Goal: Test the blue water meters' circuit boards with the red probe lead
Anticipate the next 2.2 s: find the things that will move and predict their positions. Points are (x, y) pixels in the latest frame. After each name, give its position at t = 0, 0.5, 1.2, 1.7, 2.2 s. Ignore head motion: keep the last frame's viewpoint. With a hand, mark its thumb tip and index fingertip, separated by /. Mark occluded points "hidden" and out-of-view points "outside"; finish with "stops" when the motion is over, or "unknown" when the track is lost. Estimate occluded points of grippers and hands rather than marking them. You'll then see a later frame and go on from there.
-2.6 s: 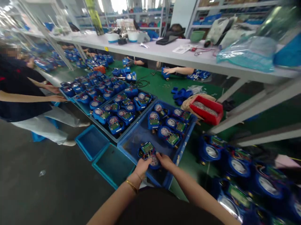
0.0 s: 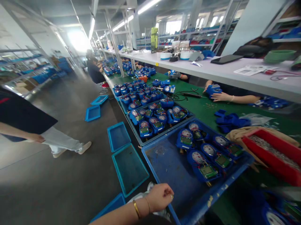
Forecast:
blue water meter with circuit board: (202, 165) (202, 165) (202, 165) (203, 164) (193, 172)
left hand: (176, 197)/(174, 195) (169, 192)/(169, 193) (156, 150)/(156, 151) unknown

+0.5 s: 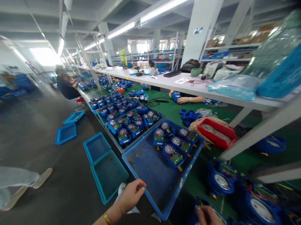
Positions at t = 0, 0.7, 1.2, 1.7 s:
blue water meter with circuit board: (173, 156) (173, 156) (175, 157) (169, 166)
left hand: (145, 188)/(145, 189) (133, 154)/(133, 155) unknown

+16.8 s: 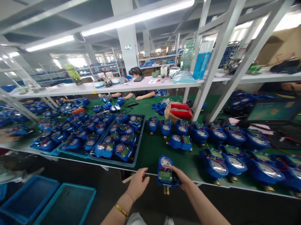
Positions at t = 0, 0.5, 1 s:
blue water meter with circuit board: (166, 171) (157, 161) (158, 157)
left hand: (148, 178)/(148, 170) (146, 160)/(156, 149) (150, 161)/(153, 150)
right hand: (167, 163)/(164, 165) (161, 148)/(160, 150) (176, 142)/(175, 144)

